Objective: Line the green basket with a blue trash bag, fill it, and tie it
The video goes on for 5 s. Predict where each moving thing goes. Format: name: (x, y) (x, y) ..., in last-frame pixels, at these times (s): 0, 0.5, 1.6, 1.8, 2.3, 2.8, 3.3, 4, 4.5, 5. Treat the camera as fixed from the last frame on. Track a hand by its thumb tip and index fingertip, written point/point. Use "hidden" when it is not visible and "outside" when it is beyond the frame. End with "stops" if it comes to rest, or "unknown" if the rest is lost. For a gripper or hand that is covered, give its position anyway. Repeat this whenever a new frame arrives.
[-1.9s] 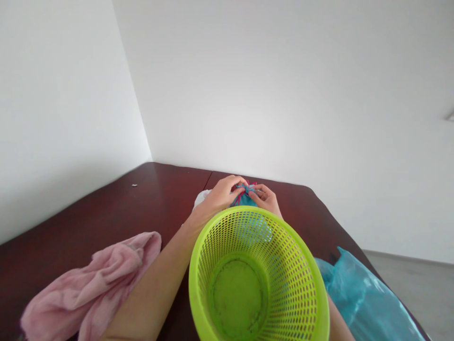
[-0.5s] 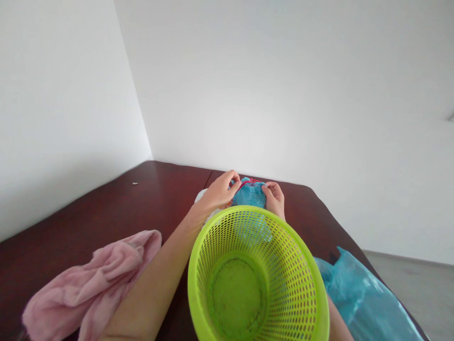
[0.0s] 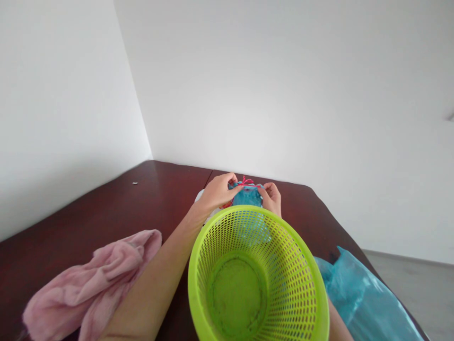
blue drawstring trash bag: (248, 198) (254, 198) (256, 198) (254, 198) (254, 197) (255, 199) (260, 199) (258, 200) (255, 201) (254, 198)
left hand: (243, 187)/(236, 189) (246, 187)/(235, 190) (245, 192)/(245, 188) (242, 187)/(242, 187) (240, 185)/(242, 185) (241, 190)/(244, 189) (243, 189)/(242, 190) (240, 188)/(239, 188) (245, 191)/(248, 191) (241, 180)/(242, 180)
right hand: (255, 185)/(262, 191) (271, 185)/(271, 189) (271, 183)/(269, 184) (273, 188)/(270, 185) (269, 182)/(266, 186) (269, 183)/(261, 190) (279, 183)/(280, 187) (274, 184)/(272, 191) (263, 184)/(262, 194) (284, 180)/(282, 186)

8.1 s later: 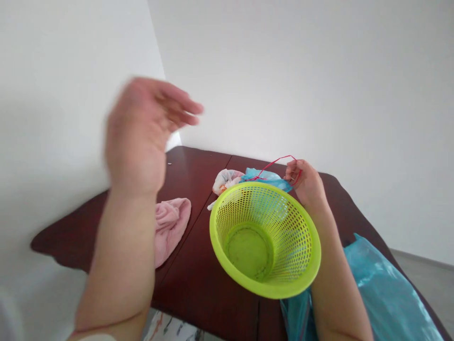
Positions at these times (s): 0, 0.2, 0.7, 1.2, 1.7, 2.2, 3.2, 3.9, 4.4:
blue drawstring trash bag: (267, 180) (266, 179) (263, 179) (265, 176) (266, 169) (271, 176) (267, 179) (267, 178) (264, 175)
left hand: (162, 93)/(193, 105) (245, 169)/(243, 167) (253, 170)/(254, 173) (246, 151)/(248, 158) (222, 133)/(228, 134) (249, 173)/(243, 173) (255, 160)/(251, 163) (242, 171)/(243, 164) (219, 161)/(220, 149)
right hand: (295, 162)/(296, 165) (295, 160)/(294, 163) (295, 161)/(294, 164) (309, 163)/(310, 169) (315, 159)/(317, 161) (327, 157)/(327, 158) (285, 162)/(296, 157) (291, 163)/(292, 170) (300, 168)/(305, 163)

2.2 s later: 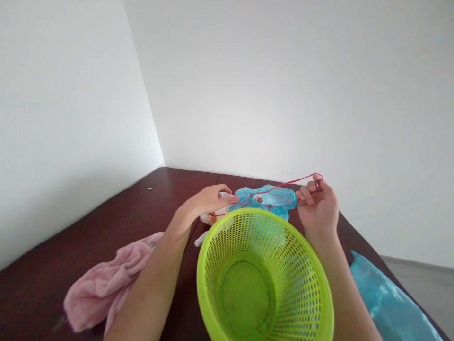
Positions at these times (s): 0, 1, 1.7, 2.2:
left hand: (241, 198)/(234, 198) (245, 183)/(242, 185) (232, 196)/(233, 187) (207, 186)/(208, 173)
right hand: (317, 178)/(317, 179) (276, 184)/(285, 176) (282, 185)/(284, 191) (291, 189)/(295, 183)

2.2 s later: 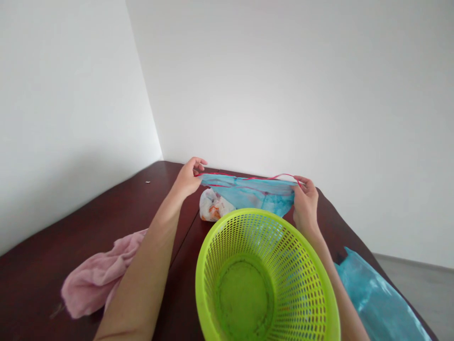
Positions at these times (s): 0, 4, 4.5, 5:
blue drawstring trash bag: (254, 194) (259, 173) hidden hidden
white plastic bag bundle with dark contents: hidden (227, 172) (218, 163) (218, 172)
left hand: (205, 180)/(206, 167) (218, 163)/(212, 162) (210, 157)/(203, 156) (214, 164)/(205, 161)
right hand: (289, 185)/(294, 179) (292, 155)/(294, 161) unknown

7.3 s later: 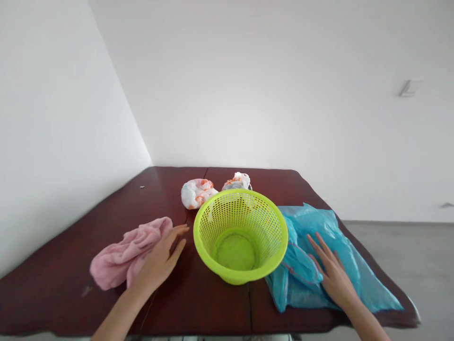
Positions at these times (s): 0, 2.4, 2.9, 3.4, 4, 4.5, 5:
blue drawstring trash bag: (294, 284) outside (274, 260) (265, 217) (273, 58) (278, 183) (262, 187)
left hand: (182, 240)/(188, 230) (313, 316)/(282, 295) (234, 135)/(212, 147) unknown
right hand: (316, 260)/(309, 239) (368, 317)/(334, 273) (323, 127)/(329, 158) outside/(394, 95) unknown

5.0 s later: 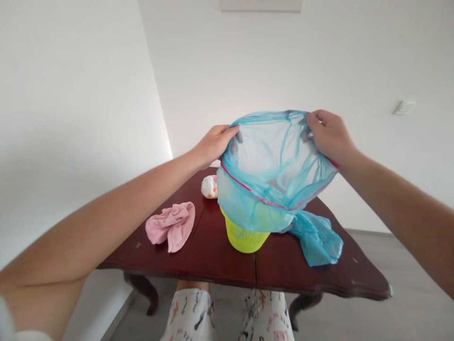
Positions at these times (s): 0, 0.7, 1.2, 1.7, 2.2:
blue drawstring trash bag: (270, 172) (252, 183) (261, 202) (254, 195) (253, 205)
left hand: (239, 126)/(240, 141) (239, 153)/(233, 159) (249, 178)/(243, 184) (238, 171)/(233, 174) (230, 190)/(228, 187)
right hand: (304, 116)/(300, 124) (268, 150)/(271, 158) (271, 175)/(273, 184) (271, 171)/(274, 177) (276, 198)/(274, 194)

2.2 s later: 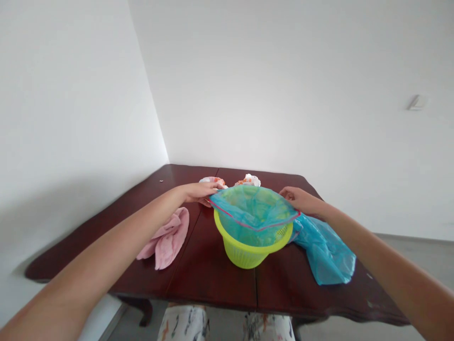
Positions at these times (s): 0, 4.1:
blue drawstring trash bag: (254, 213) (252, 233)
left hand: (227, 197)/(225, 193) (207, 183)/(205, 182)
right hand: (280, 205)/(278, 200) (288, 272)/(292, 250)

